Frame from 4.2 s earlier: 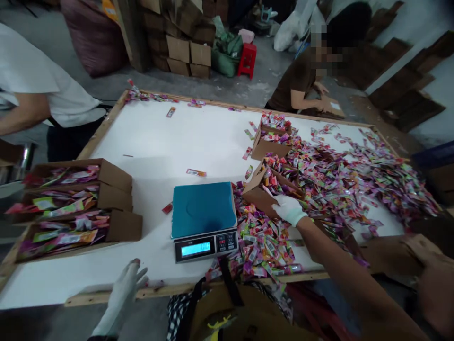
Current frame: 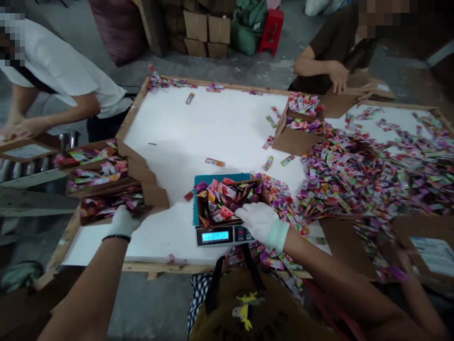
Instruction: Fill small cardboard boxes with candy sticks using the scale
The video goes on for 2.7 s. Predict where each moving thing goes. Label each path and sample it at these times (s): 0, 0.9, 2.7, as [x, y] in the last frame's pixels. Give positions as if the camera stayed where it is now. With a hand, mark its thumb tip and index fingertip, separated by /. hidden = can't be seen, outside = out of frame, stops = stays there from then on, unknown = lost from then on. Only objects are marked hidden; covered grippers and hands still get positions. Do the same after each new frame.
left hand: [128, 195]/[140, 190] [187, 253]/[193, 251] [172, 234]/[174, 231]
right hand: [244, 221]/[239, 218] [223, 204]/[215, 192] unknown

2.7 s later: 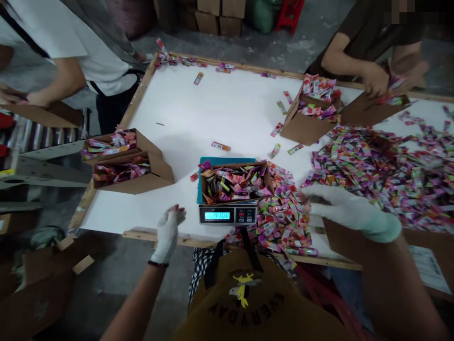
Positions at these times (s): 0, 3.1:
small cardboard box of candy sticks: [309, 121] [305, 165]
left hand: [177, 208]/[179, 206] [162, 203]/[167, 207]

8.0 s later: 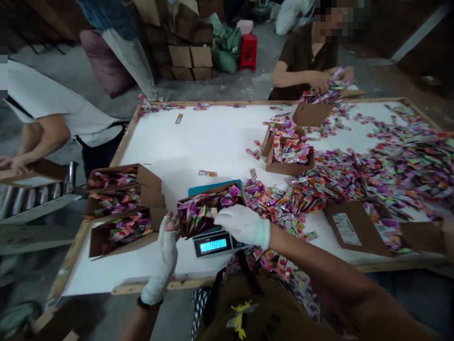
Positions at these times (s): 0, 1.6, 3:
left hand: [173, 221]/[172, 214] [154, 227]/[168, 217] [174, 225]/[179, 215]
right hand: [225, 223]/[218, 221] [289, 210]/[284, 192] [207, 212]/[203, 206]

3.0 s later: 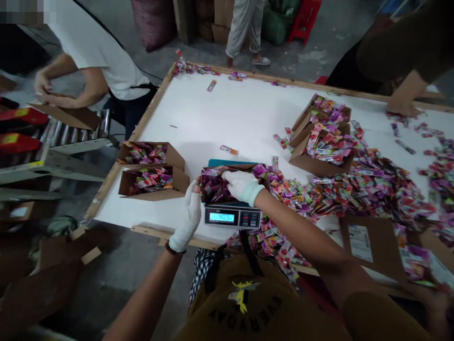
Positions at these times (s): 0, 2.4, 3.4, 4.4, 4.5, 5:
small cardboard box of candy sticks: [234, 185] [144, 176] [147, 169] stops
small cardboard box of candy sticks: [323, 152] [303, 157] [243, 175] [244, 179] stops
left hand: [196, 186]/[200, 180] [155, 180]/[160, 179] [206, 194]/[201, 181] [194, 186]/[194, 180] [194, 186]/[195, 181] [198, 193]/[199, 187]
right hand: [228, 183]/[224, 178] [307, 169]/[306, 165] [273, 176]/[272, 162] unknown

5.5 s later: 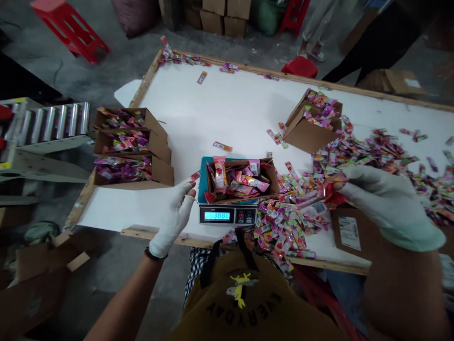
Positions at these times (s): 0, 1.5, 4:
left hand: [194, 191]/[195, 183] [247, 193]/[248, 197] unknown

